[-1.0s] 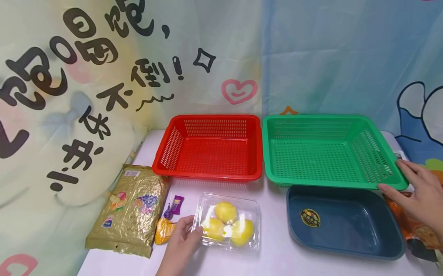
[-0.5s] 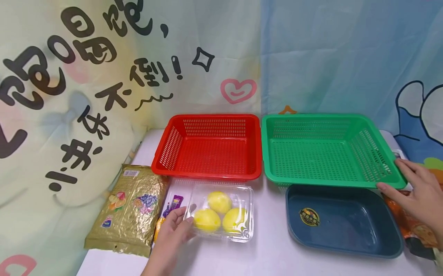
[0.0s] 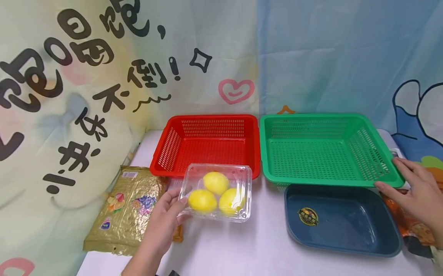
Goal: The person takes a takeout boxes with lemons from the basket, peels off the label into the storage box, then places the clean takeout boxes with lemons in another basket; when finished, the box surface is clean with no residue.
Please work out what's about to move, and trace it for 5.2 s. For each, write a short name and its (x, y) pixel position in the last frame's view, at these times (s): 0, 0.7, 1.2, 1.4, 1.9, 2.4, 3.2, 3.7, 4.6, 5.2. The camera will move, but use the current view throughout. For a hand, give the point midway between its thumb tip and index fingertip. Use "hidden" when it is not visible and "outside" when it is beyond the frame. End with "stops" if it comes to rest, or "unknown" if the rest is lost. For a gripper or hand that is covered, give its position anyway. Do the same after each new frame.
clear plastic box of lemons: (216, 193) (234, 162) (253, 143) (261, 140) (281, 136) (306, 138) (326, 143) (326, 146) (325, 152) (323, 155)
left hand: (193, 191) (210, 160) (230, 139) (238, 133) (258, 127) (281, 125) (304, 129) (311, 133) (307, 138) (309, 138)

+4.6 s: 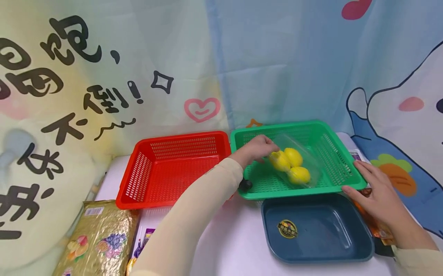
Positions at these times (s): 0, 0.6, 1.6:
left hand: (277, 149) (279, 148) (272, 125)

